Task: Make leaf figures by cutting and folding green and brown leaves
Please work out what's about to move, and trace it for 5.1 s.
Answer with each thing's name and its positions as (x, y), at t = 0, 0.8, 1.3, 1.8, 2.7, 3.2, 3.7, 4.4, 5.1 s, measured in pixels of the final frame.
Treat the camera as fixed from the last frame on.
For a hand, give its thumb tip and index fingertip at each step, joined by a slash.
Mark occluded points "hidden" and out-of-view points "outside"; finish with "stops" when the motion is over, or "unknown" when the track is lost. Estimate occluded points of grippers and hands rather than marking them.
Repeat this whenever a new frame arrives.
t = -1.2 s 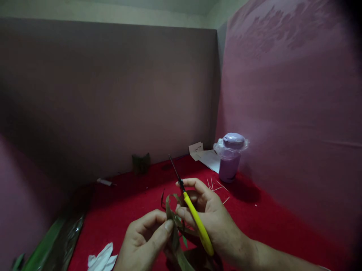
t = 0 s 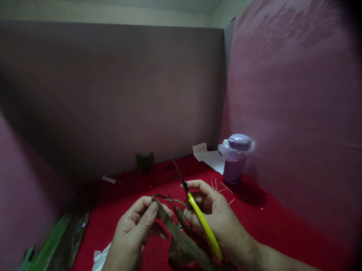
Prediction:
yellow-handled scissors: (191, 199) (193, 198) (194, 197) (192, 199) (187, 208) (190, 198) (201, 178) (215, 169) (198, 182)
long brown leaf: (181, 238) (187, 247) (178, 250) (177, 253) (179, 235) (183, 225) (199, 224) (194, 233) outside
left hand: (162, 202)/(166, 211) (164, 201)/(181, 210) (180, 220)/(179, 215) (184, 224)/(182, 240) (159, 199)/(169, 200) (159, 200)/(170, 198) (202, 240)/(205, 229) (203, 244)/(197, 227) (171, 240)/(173, 231)
right hand: (183, 214)/(183, 189) (184, 202)/(186, 183) (186, 202)/(188, 181) (187, 204)/(186, 184) (176, 218)/(177, 195) (177, 215)/(181, 189) (190, 183)/(195, 169) (203, 173)/(208, 160) (190, 184)/(192, 172)

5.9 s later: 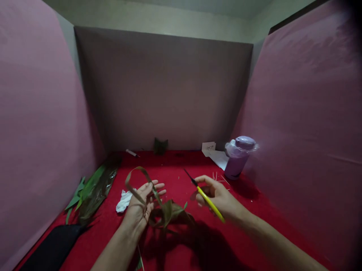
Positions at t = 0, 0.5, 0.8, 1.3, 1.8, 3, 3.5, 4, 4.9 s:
yellow-handled scissors: (201, 192) (184, 225) (152, 207) (172, 226) hidden (235, 148) (203, 179) (188, 198) (189, 201)
long brown leaf: (167, 211) (158, 226) (156, 232) (147, 222) (155, 215) (170, 222) (180, 223) (185, 227) (186, 224)
thin brown leaf strip: hidden hidden hidden (163, 263) hidden hidden (253, 201) stops
left hand: (156, 186)/(157, 182) (152, 188)/(152, 186) (150, 188)/(151, 180) (134, 184)/(135, 181) (141, 182)/(145, 179) (164, 187)/(166, 188) (171, 192)/(168, 194) (177, 194)/(171, 202) (184, 203)/(182, 205)
right hand: (194, 196)/(195, 184) (173, 232)/(174, 214) (148, 209)/(147, 198) (167, 248)/(166, 215) unknown

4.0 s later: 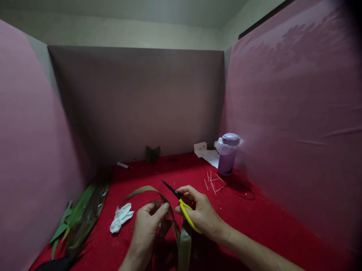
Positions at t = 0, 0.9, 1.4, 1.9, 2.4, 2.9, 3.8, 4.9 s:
yellow-handled scissors: (182, 204) (183, 206) (187, 205) (186, 210) (183, 215) (183, 210) (187, 228) (186, 230)
long brown leaf: (182, 235) (183, 232) (175, 232) (161, 224) (175, 232) (177, 234) (170, 218) (168, 218)
left hand: (170, 202)/(166, 212) (179, 210)/(177, 212) (168, 203)/(164, 210) (147, 196)/(146, 199) (160, 200)/(159, 204) (164, 204)/(160, 209) (160, 198)/(154, 202) (159, 197)/(151, 201)
right hand: (176, 210)/(176, 195) (178, 213)/(177, 199) (178, 213)/(180, 195) (176, 220)/(180, 203) (173, 227)/(177, 209) (176, 219)/(177, 204) (181, 262)/(182, 225) (180, 252)/(182, 230)

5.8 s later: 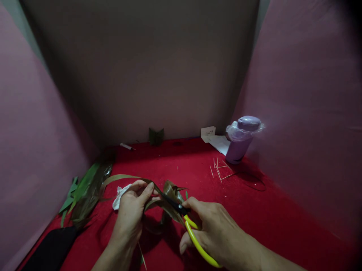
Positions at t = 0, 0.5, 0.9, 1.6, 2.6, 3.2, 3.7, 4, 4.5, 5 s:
long brown leaf: (168, 206) (169, 206) (170, 207) (169, 207) (171, 210) (170, 210) (170, 210) (172, 212) stops
left hand: (157, 183)/(150, 186) (157, 183)/(152, 187) (158, 183)/(153, 187) (158, 182)/(153, 187) (160, 185)/(154, 187) (159, 184)/(154, 186) (158, 185)/(154, 187) (161, 186)/(159, 189) (162, 186)/(158, 189) (159, 185)/(155, 186)
right hand: (179, 250)/(184, 218) (180, 252)/(187, 218) (178, 251)/(184, 220) (184, 234)/(181, 220) (178, 239)/(183, 215) (179, 235)/(181, 216) (180, 244)/(181, 216) (180, 247)/(180, 213) (180, 228)/(181, 212) (180, 229)/(182, 218)

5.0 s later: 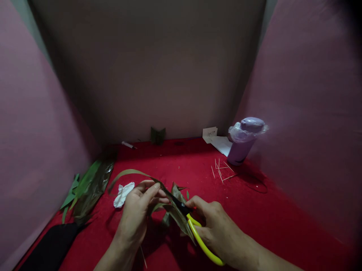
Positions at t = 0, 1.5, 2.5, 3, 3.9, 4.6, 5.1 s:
long brown leaf: (175, 212) (176, 216) (177, 219) (177, 221) (175, 223) (177, 225) (178, 226)
left hand: (162, 184)/(158, 185) (162, 185)/(160, 190) (163, 186)/(162, 192) (163, 187)/(162, 193) (155, 182)/(154, 187) (159, 183)/(158, 189) (159, 184)/(157, 190)

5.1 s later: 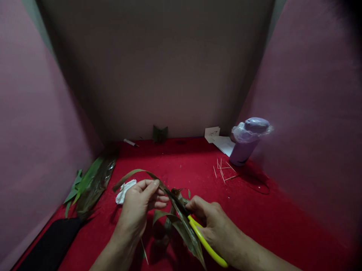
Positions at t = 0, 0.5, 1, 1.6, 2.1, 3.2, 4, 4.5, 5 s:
right hand: (184, 226)/(185, 218) (186, 229)/(184, 220) (184, 224)/(187, 220) (185, 225)/(186, 219) (182, 225)/(184, 220) (186, 222)/(185, 219) (190, 225)/(184, 219) (193, 228)/(185, 219) (188, 225)/(185, 220)

